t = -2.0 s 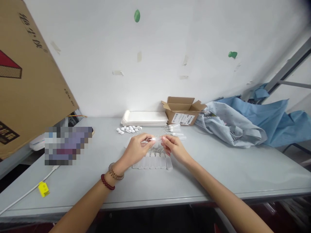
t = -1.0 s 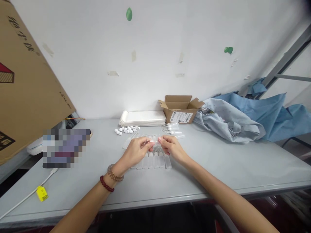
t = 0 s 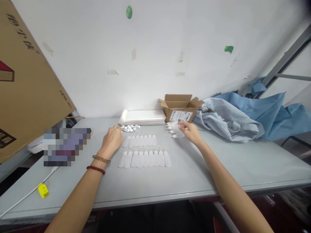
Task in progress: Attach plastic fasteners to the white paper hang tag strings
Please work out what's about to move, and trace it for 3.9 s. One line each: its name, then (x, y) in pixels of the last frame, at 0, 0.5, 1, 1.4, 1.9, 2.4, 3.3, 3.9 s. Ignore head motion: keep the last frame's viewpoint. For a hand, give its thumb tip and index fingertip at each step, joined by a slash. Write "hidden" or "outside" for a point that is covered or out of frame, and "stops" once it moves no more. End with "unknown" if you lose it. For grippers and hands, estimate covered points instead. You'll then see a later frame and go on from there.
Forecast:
small white plastic fastener: hidden hidden (123, 132) (136, 133) (145, 136) (147, 139) stops
left hand: (121, 133)/(123, 131) (120, 135)/(124, 134) (122, 135)/(124, 130) (138, 135)/(137, 132) (146, 137)/(145, 134) (149, 140)/(148, 138) (150, 142)/(148, 137) (150, 142)/(151, 143)
right hand: (180, 127)/(177, 125) (178, 129)/(174, 127) (164, 135)/(160, 133) (157, 141)/(154, 143) (156, 143)/(155, 144) (158, 145)/(157, 147) (157, 139)/(157, 140) (158, 138)/(158, 140)

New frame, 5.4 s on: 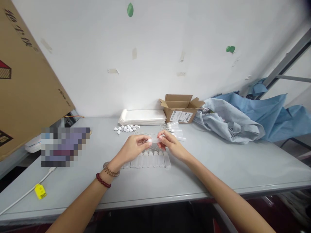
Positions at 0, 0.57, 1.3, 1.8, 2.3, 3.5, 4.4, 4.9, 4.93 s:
translucent white hang tag: (155, 139) (155, 139) (155, 139) (156, 140) (161, 133) hidden hidden hidden hidden
small white plastic fastener: (150, 140) (149, 139) (149, 139) (150, 141) (156, 133) hidden hidden hidden hidden
small white plastic fastener: hidden hidden hidden hidden hidden (119, 136) (142, 133) (145, 136) (145, 136)
left hand: (153, 143)/(154, 143) (151, 136)/(151, 147) (151, 137)/(150, 148) (152, 141)/(151, 145) (144, 134)/(145, 135) (117, 137)/(120, 136) (144, 133)/(144, 133) (147, 137)/(148, 137) (147, 137)/(148, 137)
right hand: (159, 136)/(160, 140) (157, 141)/(154, 137) (157, 141)/(153, 137) (158, 140)/(158, 143) (164, 131)/(165, 136) (155, 142)/(150, 138) (155, 142)/(153, 142) (154, 145)/(154, 147) (154, 145)/(155, 147)

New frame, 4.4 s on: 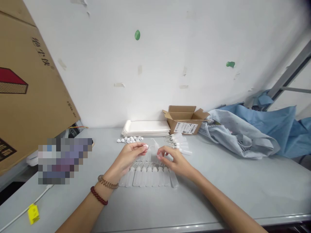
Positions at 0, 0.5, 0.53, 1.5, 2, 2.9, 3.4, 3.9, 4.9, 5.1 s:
translucent white hang tag: (158, 151) (155, 155) (155, 155) (157, 156) (158, 156) (158, 154) (159, 153) (159, 154) (180, 139) (180, 140)
small white plastic fastener: (146, 146) (150, 150) (150, 150) (151, 150) (151, 152) (152, 153) (153, 152) (153, 153) (174, 137) hidden
left hand: (148, 146)/(148, 146) (151, 151)/(153, 151) (151, 151)/(153, 151) (151, 152)/(152, 150) (154, 153)/(154, 154) (155, 151)/(152, 161) (156, 152)/(156, 155) (156, 151)/(153, 163) (121, 142)/(122, 139) (120, 145)/(123, 141)
right hand: (160, 157)/(158, 156) (159, 160)/(159, 163) (160, 160)/(160, 162) (162, 156)/(161, 156) (163, 153)/(162, 154) (162, 155)/(157, 152) (162, 152)/(159, 154) (163, 153)/(159, 154) (182, 138)/(178, 134) (185, 137)/(182, 133)

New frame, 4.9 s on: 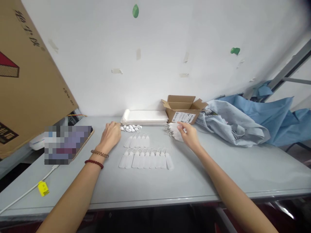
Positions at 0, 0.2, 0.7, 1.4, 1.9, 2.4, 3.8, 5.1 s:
translucent white hang tag: (147, 141) (147, 141) (147, 141) (148, 142) (154, 139) stops
small white plastic fastener: hidden hidden (119, 130) (140, 133) (145, 136) (146, 133) (149, 138) (149, 139)
left hand: (120, 130)/(121, 127) (119, 133)/(122, 129) (119, 132)/(120, 131) (142, 133)/(141, 132) (147, 136)/(145, 134) (145, 133)/(146, 132) (151, 135)/(148, 144) (151, 137)/(151, 145)
right hand: (179, 127)/(176, 123) (182, 126)/(179, 123) (179, 128)/(175, 124) (151, 146)/(145, 144) (158, 141)/(154, 141) (157, 143)/(157, 144) (162, 136)/(162, 139) (161, 139)/(159, 140)

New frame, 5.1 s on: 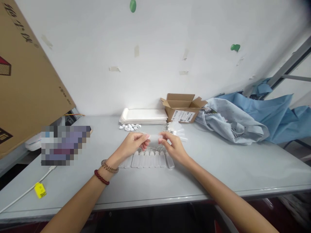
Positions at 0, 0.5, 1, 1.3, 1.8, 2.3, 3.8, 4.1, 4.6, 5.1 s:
translucent white hang tag: (155, 138) (157, 138) (156, 139) (157, 138) (160, 130) (177, 123) hidden hidden hidden hidden
translucent white hang tag: (170, 161) (170, 161) (170, 161) (170, 161) (170, 161) (170, 161) (171, 158) (171, 155) (163, 140) (159, 137)
small white plastic fastener: (149, 138) (152, 138) (150, 140) (151, 138) (154, 130) (172, 123) hidden hidden hidden hidden
small white plastic fastener: hidden hidden hidden hidden hidden hidden (131, 130) (129, 131) (126, 132) (145, 132)
left hand: (150, 136)/(150, 144) (153, 138)/(154, 142) (152, 139)/(149, 148) (151, 140)/(151, 145) (141, 132)/(142, 128) (131, 128)/(131, 126) (128, 133)/(136, 133) (127, 133)/(131, 133) (125, 134)/(128, 132) (147, 133)/(145, 131)
right hand: (160, 138)/(158, 139) (162, 134)/(163, 142) (162, 136)/(163, 143) (160, 135)/(165, 145) (164, 130)/(163, 130) (179, 122)/(177, 120) (170, 159)/(180, 162) (170, 156)/(179, 160) (161, 142)/(166, 146) (156, 141)/(163, 139)

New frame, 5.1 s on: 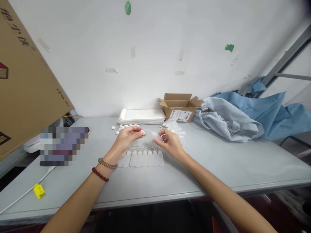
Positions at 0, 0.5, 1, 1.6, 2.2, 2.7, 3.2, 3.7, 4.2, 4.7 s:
small white plastic fastener: (143, 132) (147, 133) (148, 135) (148, 138) (146, 137) (148, 137) (149, 138) stops
left hand: (144, 132)/(143, 131) (148, 134)/(147, 132) (148, 136)/(148, 132) (150, 138)/(150, 138) (150, 136)/(148, 143) (151, 139)/(150, 142) (151, 137)/(150, 146) (153, 142)/(150, 147) (153, 140)/(151, 147) (153, 138)/(148, 149)
right hand: (153, 140)/(160, 138) (151, 143)/(158, 141) (151, 142)/(159, 141) (152, 142)/(158, 142) (155, 138)/(155, 134) (158, 135)/(159, 141) (158, 135)/(157, 139) (158, 133)/(163, 145) stops

